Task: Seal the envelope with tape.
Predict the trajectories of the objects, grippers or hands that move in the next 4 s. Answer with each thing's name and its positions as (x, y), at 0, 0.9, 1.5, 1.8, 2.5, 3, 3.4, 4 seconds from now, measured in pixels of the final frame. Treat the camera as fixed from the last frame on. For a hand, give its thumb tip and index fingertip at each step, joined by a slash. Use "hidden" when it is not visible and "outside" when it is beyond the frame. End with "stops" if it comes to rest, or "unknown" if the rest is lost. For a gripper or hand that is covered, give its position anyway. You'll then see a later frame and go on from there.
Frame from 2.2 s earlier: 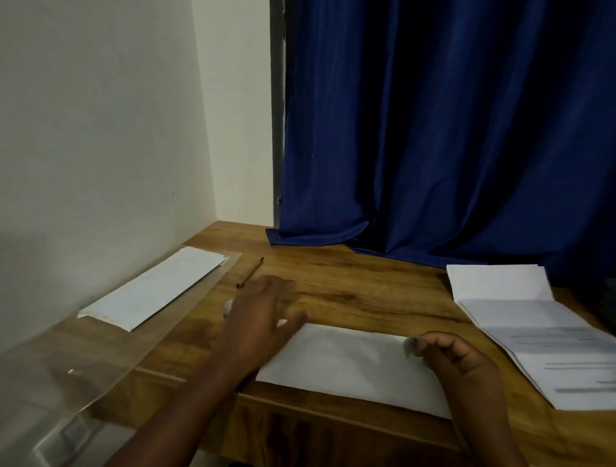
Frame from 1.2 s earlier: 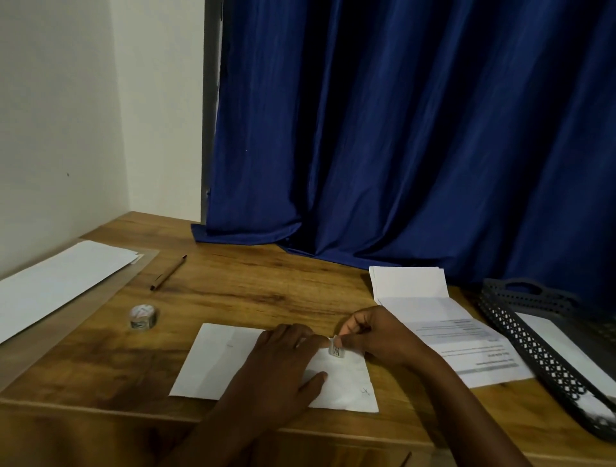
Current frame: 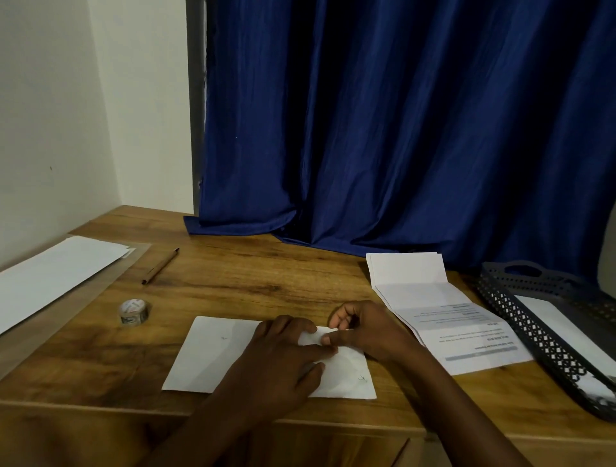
white envelope: (269, 357) (269, 357) (269, 357) (269, 357) (269, 357) (269, 357) (269, 357) (310, 340)
small piece of patterned tape: (327, 342) (330, 342) (330, 344) (331, 344) (331, 345) (333, 342) (333, 342) (361, 343)
left hand: (323, 364)/(336, 341) (323, 365)/(336, 341) (323, 365)/(337, 340) (323, 366)/(332, 340) (324, 363)/(330, 329) (325, 362)/(314, 306) (332, 369)/(320, 301) (329, 356)/(314, 295)
right hand: (322, 340)/(331, 330) (322, 332)/(332, 328) (317, 333)/(332, 328) (330, 332)/(335, 327) (331, 343)/(334, 323) (340, 324)/(334, 321) (333, 302)/(328, 297) (331, 322)/(335, 321)

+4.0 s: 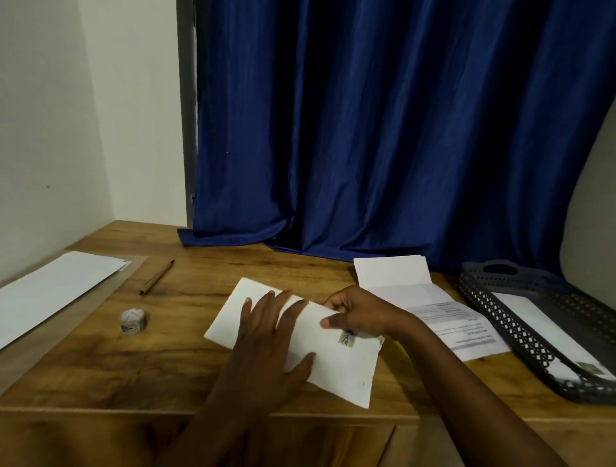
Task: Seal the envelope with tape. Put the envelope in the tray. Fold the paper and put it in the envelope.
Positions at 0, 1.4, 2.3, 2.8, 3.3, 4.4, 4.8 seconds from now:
white envelope: (300, 337) (559, 333) (525, 320) stops
small piece of patterned tape: (347, 338) (595, 364) (597, 364) (597, 364) hidden hidden hidden
printed sheet of paper: (422, 305) (422, 305) (413, 307) (400, 320) (288, 335) (266, 358) (257, 356)
left hand: (319, 352)/(304, 297) (398, 369)/(385, 333) (400, 371)/(383, 332) (388, 345)/(373, 302) (291, 338)/(291, 301) (250, 343)/(240, 309) (300, 351)/(299, 317)
right hand: (321, 322)/(324, 322) (578, 323)/(599, 324) (383, 313)/(398, 312) (372, 338)/(382, 329) (314, 380)/(290, 354) (299, 343)/(308, 311) (301, 342)/(308, 311)

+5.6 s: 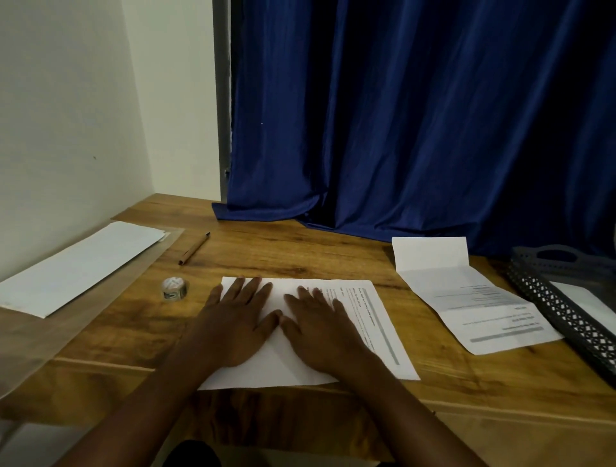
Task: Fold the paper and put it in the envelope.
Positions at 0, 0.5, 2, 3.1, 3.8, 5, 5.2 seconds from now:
printed sheet of paper: (303, 330) (296, 329) (357, 292) (332, 324) (332, 324) (334, 325) (336, 334)
left hand: (277, 314)/(269, 279) (278, 312)/(269, 278) (299, 293)/(284, 266) (321, 366)/(322, 306) (320, 371)/(320, 310) (326, 360)/(317, 300) (320, 403)/(323, 320)
right hand: (282, 317)/(288, 290) (333, 313)/(347, 287) (398, 294)/(409, 277) (336, 360)/(333, 319) (337, 340)/(353, 300) (351, 337)/(370, 296) (348, 361)/(360, 307)

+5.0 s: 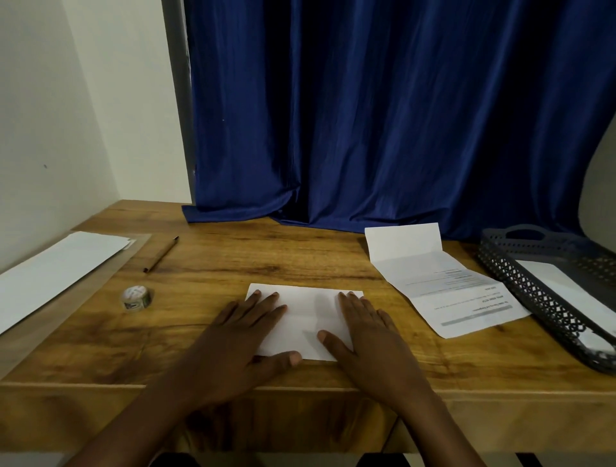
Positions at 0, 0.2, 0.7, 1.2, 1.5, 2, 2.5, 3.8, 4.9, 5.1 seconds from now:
printed sheet of paper: (304, 322) (304, 331) (299, 355) (311, 311) (306, 333) (313, 338) (302, 338) (308, 338) (319, 353) (322, 359)
left hand: (294, 357)/(287, 297) (289, 402)/(292, 317) (244, 369)/(265, 361) (259, 283)/(260, 259) (250, 320)/(260, 309) (296, 348)/(293, 300) (306, 364)/(302, 312) (322, 362)/(307, 310) (269, 345)/(253, 293) (271, 343)/(253, 293)
right hand: (322, 332)/(341, 289) (316, 357)/(329, 301) (352, 376)/(334, 355) (347, 279)/(353, 277) (342, 312)/(338, 305) (334, 360)/(331, 343) (307, 324)/(305, 297) (325, 350)/(341, 304) (309, 374)/(322, 330) (304, 366)/(315, 339)

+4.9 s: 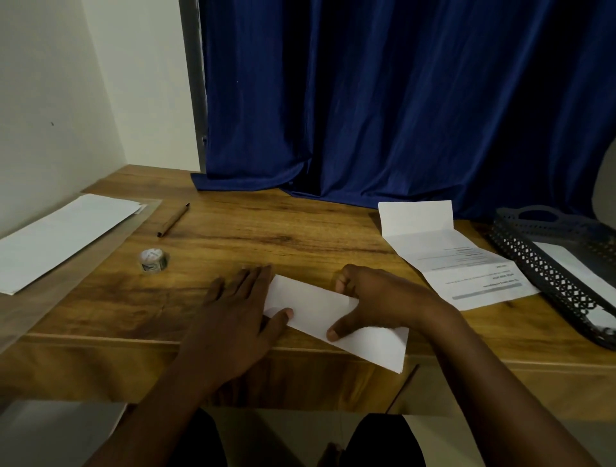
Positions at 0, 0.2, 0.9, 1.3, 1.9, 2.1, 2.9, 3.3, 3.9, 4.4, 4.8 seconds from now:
printed sheet of paper: (335, 320) (338, 325) (318, 294) (320, 299) (324, 299) (323, 299) (326, 305) (367, 305) (372, 320) stops
plain white envelope: (58, 238) (58, 238) (58, 238) (58, 238) (58, 238) (54, 224) (35, 77) (306, 235) (318, 263) (302, 266) (294, 264)
left hand: (287, 310)/(270, 260) (289, 308)/(270, 260) (284, 306)/(270, 268) (246, 272)/(247, 247) (95, 246)/(65, 230) (86, 236)/(66, 231) (17, 120)/(37, 122) (270, 249)/(273, 246) (309, 315)/(308, 272) (363, 333)/(376, 242) (359, 321)/(363, 233)
right hand: (326, 338)/(338, 298) (321, 330)/(330, 307) (316, 267)/(319, 266) (315, 272)/(324, 262) (320, 271)/(329, 261) (319, 273)/(327, 262) (318, 281)/(316, 271) (357, 249)/(352, 260) (354, 273)/(351, 292) (347, 274)/(365, 302) (353, 275)/(345, 285)

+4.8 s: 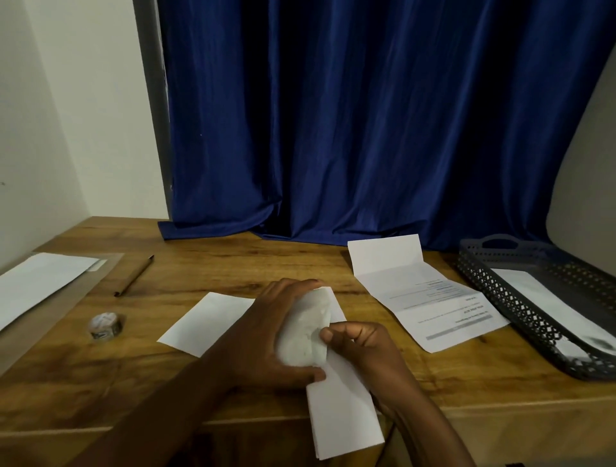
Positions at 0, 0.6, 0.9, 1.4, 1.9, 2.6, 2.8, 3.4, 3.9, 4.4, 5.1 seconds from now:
printed sheet of paper: (339, 380) (338, 371) (363, 347) (392, 366) (395, 363) (356, 330) (356, 318) hidden hidden hidden hidden
plain white envelope: (246, 331) (246, 330) (224, 323) (220, 322) (221, 320) (220, 320) (217, 317) (222, 323) (224, 326) (226, 333) (217, 347)
left hand: (328, 380)/(326, 284) (328, 382)/(325, 282) (318, 358)/(302, 264) (319, 356)/(305, 269) (319, 367)/(315, 282) (318, 364)/(311, 281) (318, 356)/(306, 275) (317, 365)/(312, 281) (322, 363)/(314, 277) (315, 361)/(300, 299) (215, 396)/(224, 328)
right hand: (319, 328)/(313, 338) (323, 314)/(319, 345) (357, 316)/(372, 276) (367, 337)/(361, 328) (349, 345)/(350, 341) (322, 313)/(346, 266) (393, 306)/(400, 289) (312, 329)/(308, 347) (317, 314)/(309, 323) (301, 329)/(302, 294) (280, 367)/(285, 312)

